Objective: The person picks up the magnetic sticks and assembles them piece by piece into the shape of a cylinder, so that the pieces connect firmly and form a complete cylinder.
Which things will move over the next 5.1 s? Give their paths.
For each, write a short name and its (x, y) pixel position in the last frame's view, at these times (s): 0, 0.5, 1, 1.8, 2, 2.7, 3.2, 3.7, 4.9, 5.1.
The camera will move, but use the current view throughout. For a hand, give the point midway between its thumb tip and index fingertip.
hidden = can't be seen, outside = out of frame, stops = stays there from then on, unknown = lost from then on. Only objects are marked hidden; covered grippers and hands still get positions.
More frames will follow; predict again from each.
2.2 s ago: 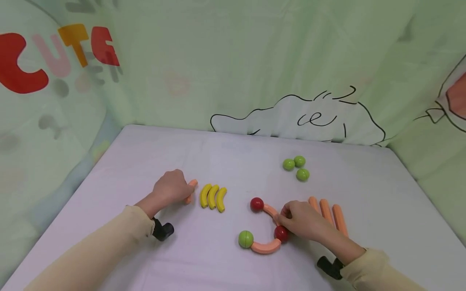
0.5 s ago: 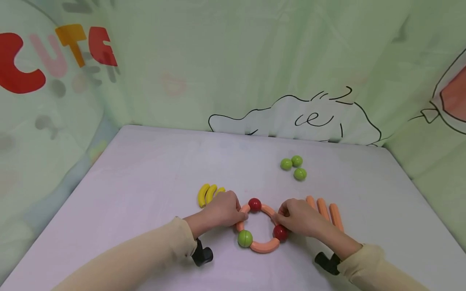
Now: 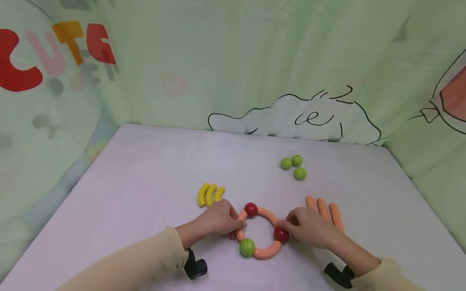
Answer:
curved peach magnetic stick: (240, 226) (239, 227) (239, 228) (234, 240) (234, 241) stops
curved peach magnetic stick: (269, 216) (270, 217) (269, 217) (259, 217) stops
red magnetic ball: (251, 209) (251, 210) (250, 211) (240, 218) (240, 219) stops
red magnetic ball: (280, 234) (279, 235) (280, 235) (275, 232) (274, 233) (273, 233) (274, 233) (273, 232) stops
green magnetic ball: (247, 247) (246, 249) (247, 250) (248, 260) stops
left hand: (251, 229) (251, 229) (251, 230) (245, 240) (245, 240) stops
right hand: (292, 227) (289, 237) (289, 236) (286, 234) (286, 234) (286, 234) (286, 234) (285, 249) (262, 264) (261, 265)

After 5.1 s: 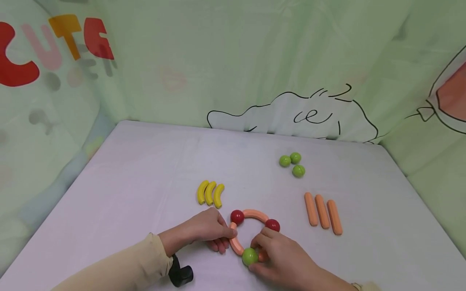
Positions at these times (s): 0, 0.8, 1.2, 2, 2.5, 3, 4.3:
right hand: (261, 261) (260, 259) (259, 261) (259, 261) (262, 261) (283, 218) (347, 208)

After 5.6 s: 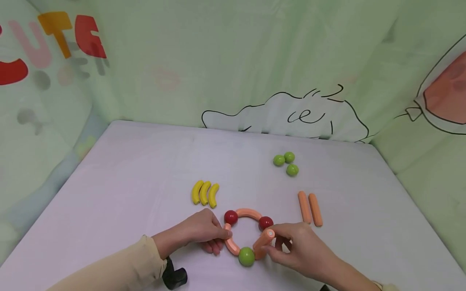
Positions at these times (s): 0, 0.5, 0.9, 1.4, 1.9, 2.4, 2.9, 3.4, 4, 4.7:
curved peach magnetic stick: (229, 241) (229, 241) (229, 241) (229, 241) (228, 237) (227, 233) (228, 227) stops
curved peach magnetic stick: (250, 213) (250, 213) (250, 213) (250, 213) (256, 218) (261, 227) (262, 233) stops
curved peach magnetic stick: (265, 247) (265, 247) (265, 247) (265, 247) (261, 256) (251, 265) (243, 267) stops
red magnetic ball: (231, 217) (231, 217) (231, 217) (231, 217) (236, 216) (242, 218) (246, 219) stops
red magnetic ball: (266, 223) (266, 223) (266, 223) (266, 223) (269, 233) (268, 249) (265, 256) stops
green magnetic ball: (246, 256) (246, 256) (246, 256) (246, 256) (239, 259) (230, 258) (224, 252) stops
straight peach magnetic stick: (263, 241) (255, 247) (253, 249) (253, 248) (245, 249) (234, 248) (229, 243) stops
right hand: (274, 244) (264, 253) (261, 253) (280, 220) (279, 235) (280, 252) (279, 261) (324, 205) (327, 214) (316, 214)

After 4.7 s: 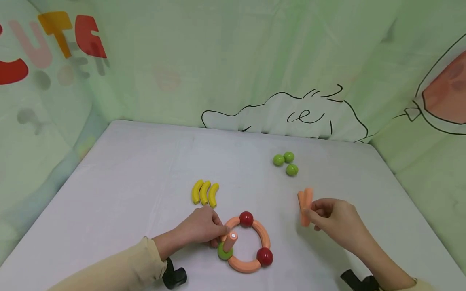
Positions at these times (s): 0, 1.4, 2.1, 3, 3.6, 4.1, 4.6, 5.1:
curved peach magnetic stick: (229, 225) (229, 225) (230, 225) (228, 226) (232, 223) (242, 220) (243, 220) (251, 225)
curved peach magnetic stick: (263, 232) (263, 232) (263, 232) (262, 232) (265, 237) (264, 250) (263, 252) (256, 264)
curved peach magnetic stick: (244, 266) (244, 266) (244, 266) (244, 266) (241, 266) (227, 257) (226, 258) (221, 245)
red magnetic ball: (246, 218) (246, 218) (246, 218) (246, 218) (251, 220) (260, 228) (260, 232) (264, 242)
red magnetic ball: (265, 256) (265, 256) (265, 256) (264, 257) (263, 261) (247, 269) (244, 270) (233, 268)
green magnetic ball: (225, 251) (225, 251) (225, 251) (225, 252) (225, 245) (223, 232) (224, 231) (230, 224)
straight peach magnetic stick: (230, 241) (230, 241) (230, 241) (231, 241) (230, 236) (228, 223) (228, 222) (234, 215)
straight peach magnetic stick: (307, 206) (273, 247) (273, 247) (273, 247) (271, 251) (255, 260) (252, 260) (238, 259)
left hand: (236, 237) (236, 237) (236, 237) (229, 243) (232, 251) (231, 236) (233, 255) (230, 245)
right hand: (315, 213) (283, 253) (280, 227) (266, 228) (271, 231) (277, 246) (277, 251) (276, 225)

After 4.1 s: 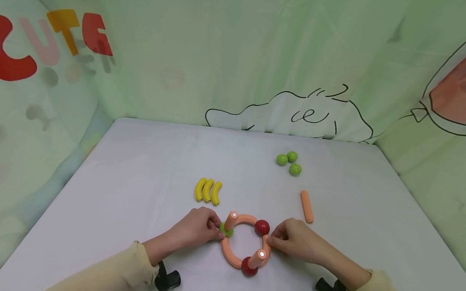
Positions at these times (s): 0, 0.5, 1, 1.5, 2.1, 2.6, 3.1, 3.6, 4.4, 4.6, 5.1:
curved peach magnetic stick: (245, 218) (246, 219) (253, 224) (260, 234) (266, 233) (266, 241) (262, 248) stops
curved peach magnetic stick: (266, 248) (266, 250) (258, 263) (246, 269) (244, 265) (232, 257) (225, 249) stops
curved peach magnetic stick: (229, 255) (228, 255) (224, 243) (225, 233) (232, 223) (240, 218) (244, 217) stops
red magnetic ball: (262, 227) (263, 230) (266, 241) (265, 255) (265, 257) (255, 262) (245, 262) stops
red magnetic ball: (249, 267) (246, 268) (235, 266) (225, 258) (226, 247) (224, 233) (225, 226) stops
green magnetic ball: (226, 230) (226, 229) (233, 223) (241, 221) (250, 219) (256, 221) (260, 226) stops
straight peach magnetic stick: (231, 221) (231, 220) (237, 213) (246, 211) (255, 209) (262, 212) (266, 216) stops
straight peach magnetic stick: (257, 259) (254, 258) (241, 257) (230, 249) (231, 238) (227, 225) (228, 215) stops
left hand: (233, 234) (236, 253) (233, 243) (238, 229) (232, 253) (234, 236) (235, 226) stops
right hand: (280, 245) (279, 250) (279, 224) (267, 230) (274, 234) (277, 242) (275, 249) (275, 249) (306, 208) (321, 202) (318, 212)

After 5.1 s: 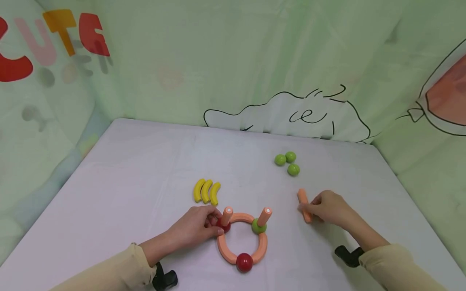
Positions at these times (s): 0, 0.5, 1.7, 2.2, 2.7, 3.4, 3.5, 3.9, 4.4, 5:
straight peach magnetic stick: (305, 206) (275, 240) (249, 256) (249, 255) (249, 255) (249, 255) (249, 255) (249, 255) (249, 255) (243, 252)
left hand: (234, 227) (234, 227) (234, 227) (234, 225) (238, 226) (237, 225) (237, 225) (237, 225) (230, 245) (229, 241)
right hand: (316, 212) (280, 243) (257, 261) (279, 226) (272, 227) (271, 226) (271, 226) (272, 225) (275, 239) (274, 244)

